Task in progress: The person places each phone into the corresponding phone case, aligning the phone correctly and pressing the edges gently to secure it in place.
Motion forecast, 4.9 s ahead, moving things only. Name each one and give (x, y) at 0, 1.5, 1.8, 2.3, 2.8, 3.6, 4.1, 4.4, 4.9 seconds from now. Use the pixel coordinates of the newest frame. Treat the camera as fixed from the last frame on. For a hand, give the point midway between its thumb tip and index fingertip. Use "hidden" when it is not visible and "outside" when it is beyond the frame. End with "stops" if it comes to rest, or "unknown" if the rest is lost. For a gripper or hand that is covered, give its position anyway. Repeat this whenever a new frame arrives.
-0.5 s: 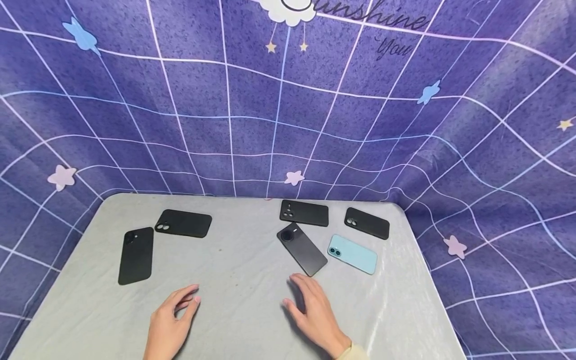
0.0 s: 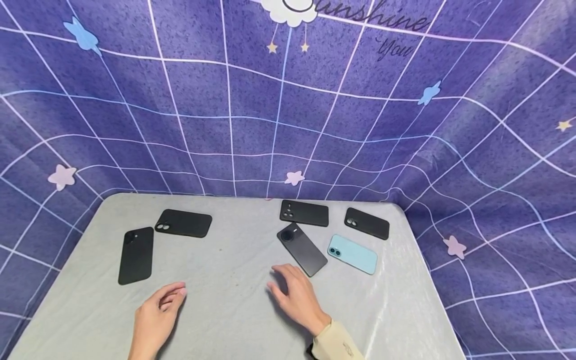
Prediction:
left hand: (178, 286) (138, 276) (132, 275) (122, 265) (120, 256) (118, 253) (119, 254) stops
right hand: (264, 275) (240, 248) (234, 244) (224, 233) (213, 226) (195, 212) (187, 212) (186, 217) (187, 220)

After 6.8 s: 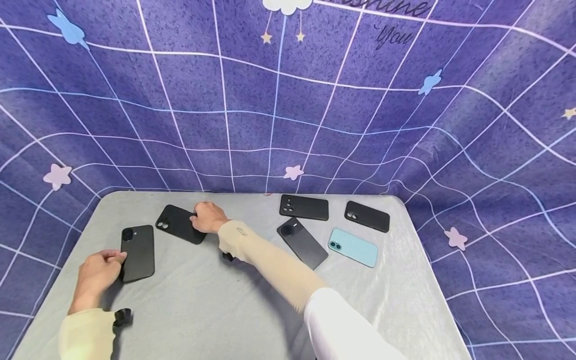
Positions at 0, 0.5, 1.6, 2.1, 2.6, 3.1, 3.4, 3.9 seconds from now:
black smartphone: (138, 253) (139, 255) (146, 265) (159, 270) (173, 275) (187, 275) (194, 274) (204, 273)
black phone case: (182, 224) (183, 227) (192, 239) (202, 252) (209, 260) (211, 264) (215, 264) (222, 265)
left hand: (113, 252) (115, 253) (124, 265) (136, 271) (152, 277) (168, 278) (176, 276) (191, 272)
right hand: (187, 218) (186, 221) (195, 233) (207, 246) (215, 256) (219, 262) (221, 263) (229, 262)

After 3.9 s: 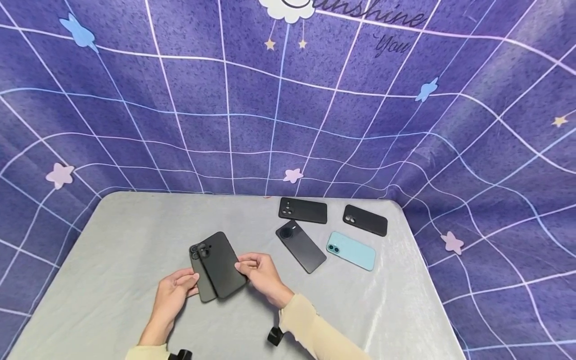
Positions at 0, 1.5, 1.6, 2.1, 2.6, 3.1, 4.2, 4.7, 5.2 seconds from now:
black smartphone: (203, 274) (222, 271) (222, 270) (225, 268) (226, 268) (228, 268) (229, 276) (228, 285) (230, 286)
black phone case: (221, 265) (227, 266) (227, 265) (228, 264) (228, 264) (230, 265) (229, 274) (228, 284) (230, 285)
left hand: (190, 273) (205, 270) (205, 269) (206, 268) (207, 267) (209, 267) (202, 256) (203, 261) (203, 263)
right hand: (229, 263) (234, 266) (234, 266) (234, 265) (233, 267) (234, 270) (234, 275) (233, 283) (234, 285)

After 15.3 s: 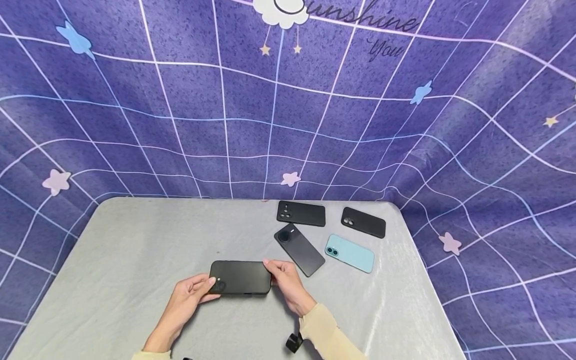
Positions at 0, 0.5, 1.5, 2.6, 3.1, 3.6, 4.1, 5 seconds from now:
black smartphone: (240, 278) (237, 275) (236, 274) (235, 275) (231, 281) (233, 283) (231, 282) (228, 280)
black phone case: (240, 277) (237, 274) (236, 273) (235, 275) (231, 281) (233, 283) (231, 282) (228, 280)
right hand: (255, 265) (251, 267) (251, 271) (249, 273) (247, 276) (249, 276) (247, 274) (245, 284)

